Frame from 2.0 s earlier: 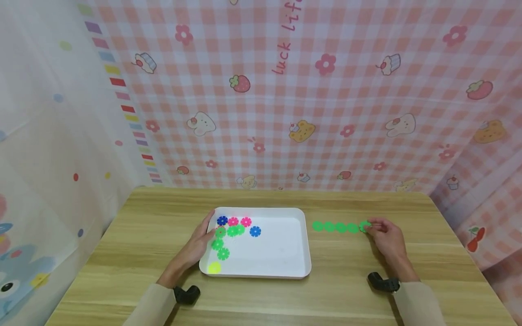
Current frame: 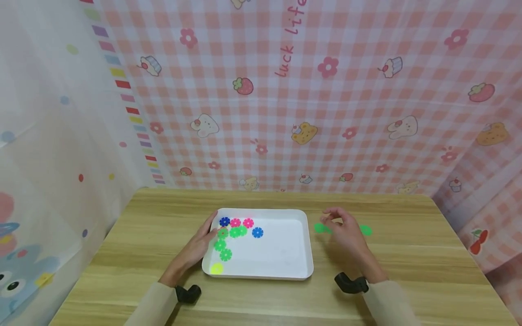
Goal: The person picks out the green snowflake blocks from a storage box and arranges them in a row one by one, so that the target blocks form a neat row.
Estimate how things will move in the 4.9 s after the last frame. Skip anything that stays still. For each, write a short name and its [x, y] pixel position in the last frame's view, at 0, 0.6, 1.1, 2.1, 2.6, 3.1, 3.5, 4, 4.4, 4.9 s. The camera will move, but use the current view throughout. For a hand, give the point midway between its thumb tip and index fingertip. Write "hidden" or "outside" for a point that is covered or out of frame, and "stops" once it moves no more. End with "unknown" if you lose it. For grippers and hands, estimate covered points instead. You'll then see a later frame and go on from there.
green snowflake block: [226, 254] [226, 254] [226, 254] [225, 255] [227, 254] [229, 254] [234, 251] [254, 240] [274, 232] [316, 221]
right hand: [318, 212] [261, 228] [234, 244] [225, 252] [228, 252] [229, 249] [235, 246] [253, 233] [273, 226] [314, 215]

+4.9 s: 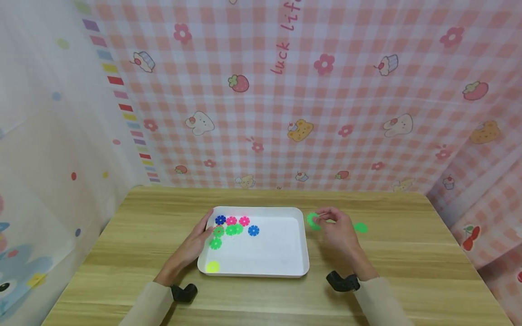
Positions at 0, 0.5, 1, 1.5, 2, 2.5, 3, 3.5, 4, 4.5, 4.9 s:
green snowflake block: [312, 219] [356, 219] [373, 223] [373, 226] stops
right hand: [310, 213] [351, 212] [368, 217] [369, 221] [369, 222] [369, 222] [342, 202] [285, 199] [250, 215] [237, 224] [237, 226]

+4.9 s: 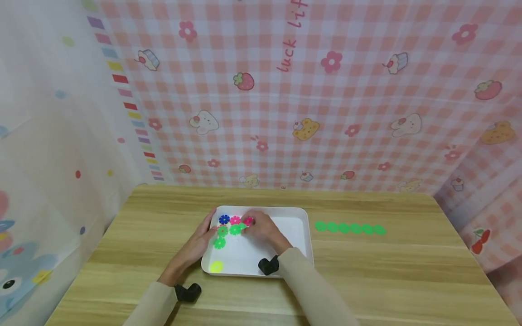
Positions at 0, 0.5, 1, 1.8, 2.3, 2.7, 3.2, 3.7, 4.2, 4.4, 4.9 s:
green snowflake block: [242, 227] [242, 228] [243, 227] [255, 223] [277, 213] [308, 211] [354, 217] [389, 223] [392, 228] stops
right hand: [241, 225] [241, 226] [244, 226] [251, 219] [274, 209] [303, 207] [347, 211] [381, 216] [384, 222] stops

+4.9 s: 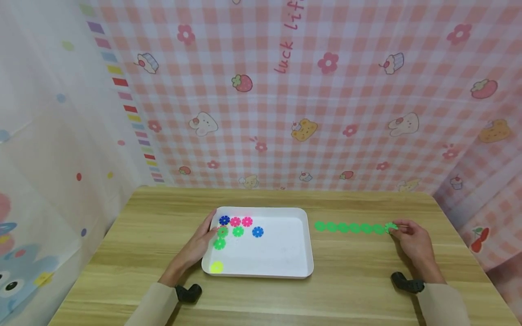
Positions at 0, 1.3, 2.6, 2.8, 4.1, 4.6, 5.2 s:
green snowflake block: [238, 231] [238, 231] [238, 231] [238, 231] [240, 233] [242, 233] [252, 224]
right hand: [384, 222] [348, 205] [240, 225] [238, 227] [241, 229] [244, 228] [252, 219]

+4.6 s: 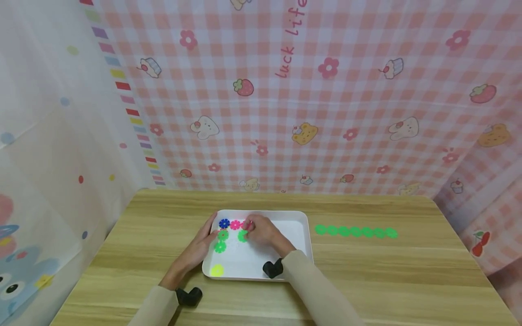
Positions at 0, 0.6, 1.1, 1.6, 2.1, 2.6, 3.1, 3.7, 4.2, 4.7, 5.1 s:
green snowflake block: [243, 235] [253, 227] [275, 219] [319, 210] [362, 214] [393, 222] [403, 228] [403, 231] stops
right hand: [245, 231] [252, 222] [274, 213] [316, 204] [360, 208] [388, 217] [397, 224] [400, 226] [400, 227] [400, 226] [379, 213]

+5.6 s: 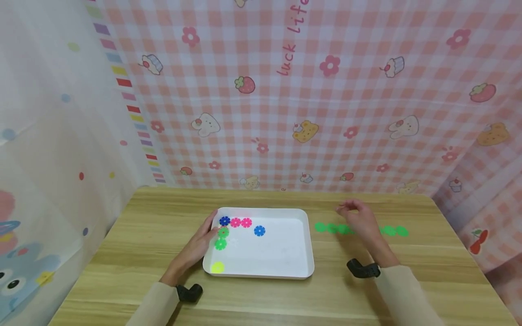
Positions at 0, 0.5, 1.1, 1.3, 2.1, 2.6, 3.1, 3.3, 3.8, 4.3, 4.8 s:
green snowflake block: [220, 244] [220, 244] [220, 244] [220, 244] [220, 245] [220, 247] [221, 249] [222, 249] [231, 244] [253, 232] [277, 224]
right hand: [332, 204] [272, 224] [231, 236] [225, 239] [221, 242] [222, 244] [224, 244] [226, 244] [233, 238] [253, 227] [277, 219]

